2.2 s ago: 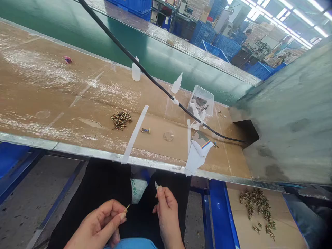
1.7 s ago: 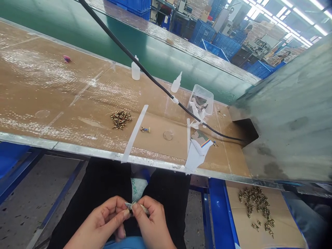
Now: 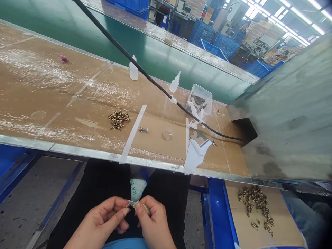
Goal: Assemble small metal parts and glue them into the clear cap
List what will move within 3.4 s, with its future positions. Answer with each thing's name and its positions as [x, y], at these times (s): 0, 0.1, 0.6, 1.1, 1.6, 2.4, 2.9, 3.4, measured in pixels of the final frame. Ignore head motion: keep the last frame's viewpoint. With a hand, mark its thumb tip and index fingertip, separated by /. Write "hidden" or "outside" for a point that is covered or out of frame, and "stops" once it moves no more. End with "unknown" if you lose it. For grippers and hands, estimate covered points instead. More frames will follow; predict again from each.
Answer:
small white glue tube: [140, 207] [139, 207] [141, 206] [135, 205] [136, 204] [136, 206] [150, 195] [151, 209]
left hand: [132, 208]/[131, 209] [131, 209]/[131, 214] [132, 209]/[132, 211] [133, 207]/[133, 211] [131, 206]/[133, 211] [131, 206]/[135, 214] [129, 210]/[132, 218] [132, 209]/[134, 219]
right hand: [138, 202]/[137, 218] [134, 204]/[133, 220] [138, 201]/[138, 215] [136, 202]/[134, 217] [137, 201]/[134, 216] [136, 203]/[134, 216] [154, 190]/[153, 203] [132, 211]/[133, 207]

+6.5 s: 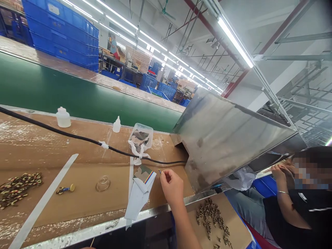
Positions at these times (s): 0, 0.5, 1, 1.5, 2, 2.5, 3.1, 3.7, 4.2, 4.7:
small brass part: hidden [107, 240] [115, 235] [111, 208] [111, 199] [106, 203] [102, 204] stops
tiny blue part: hidden hidden [87, 241] [83, 236] [81, 233] [73, 234] [81, 235] [114, 201] [115, 201] [117, 197]
right hand: [162, 174]/[159, 177] [112, 239]/[107, 242] [118, 231]/[114, 240] [116, 210]/[111, 214] [114, 203]/[109, 196] [110, 205]/[107, 205] [89, 234]/[83, 236] [121, 204]/[117, 200] [127, 202]/[123, 202] [122, 198]/[119, 200]

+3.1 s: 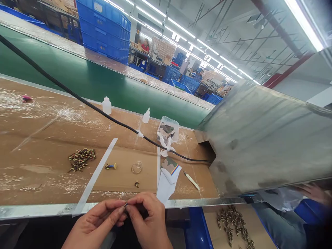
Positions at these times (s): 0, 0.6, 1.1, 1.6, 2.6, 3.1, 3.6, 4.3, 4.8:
thin wooden toothpick: hidden hidden hidden hidden [131, 206] [158, 183] hidden hidden hidden
tiny blue part: [126, 205] [147, 184] [147, 184] [148, 181] stops
right hand: [130, 206]/[127, 206] [152, 187]/[149, 184] [157, 188]/[154, 187] [153, 182]/[150, 184] [136, 200]/[135, 204] [159, 186]/[156, 185] [163, 180]/[162, 178] stops

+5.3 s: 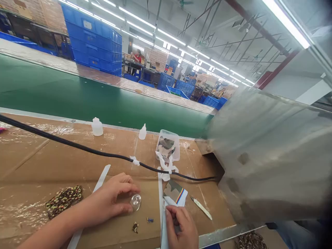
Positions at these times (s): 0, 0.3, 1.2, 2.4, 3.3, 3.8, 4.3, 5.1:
white glue bottle with pointed nozzle: [143, 133] [143, 133] [143, 133] hidden [158, 143] outside [170, 238] [154, 233]
left hand: [130, 207]/[140, 196] [131, 210]/[139, 197] [125, 204]/[133, 193] [116, 187]/[124, 188] [117, 183]/[126, 182] [121, 186]/[127, 184] outside outside/[139, 240]

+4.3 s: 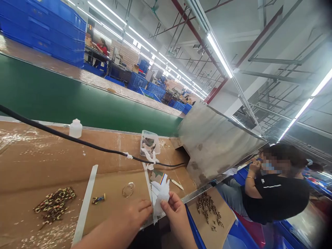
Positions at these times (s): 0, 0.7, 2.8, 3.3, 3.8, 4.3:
white glue bottle with pointed nozzle: [161, 201] [151, 202] hidden hidden [133, 214] [141, 217]
left hand: [140, 217]/[157, 211] [127, 228]/[138, 212] unknown
right hand: [161, 202]/[161, 196] [150, 206]/[150, 201] [241, 182]/[237, 181] [246, 165]/[243, 169] [151, 222]/[152, 201] [142, 224]/[138, 215]

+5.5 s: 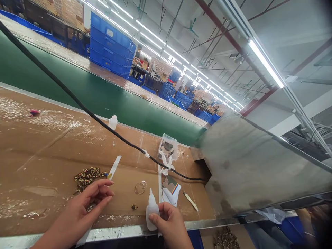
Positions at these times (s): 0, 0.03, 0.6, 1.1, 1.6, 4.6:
white glue bottle with pointed nozzle: [153, 212] [152, 212] [151, 210] [153, 208] [156, 208] [156, 197]
right hand: [149, 215]/[151, 214] [148, 214]/[151, 214] [148, 213]/[152, 213] [151, 213]/[154, 212] [153, 213]/[156, 210] [153, 202]/[161, 201]

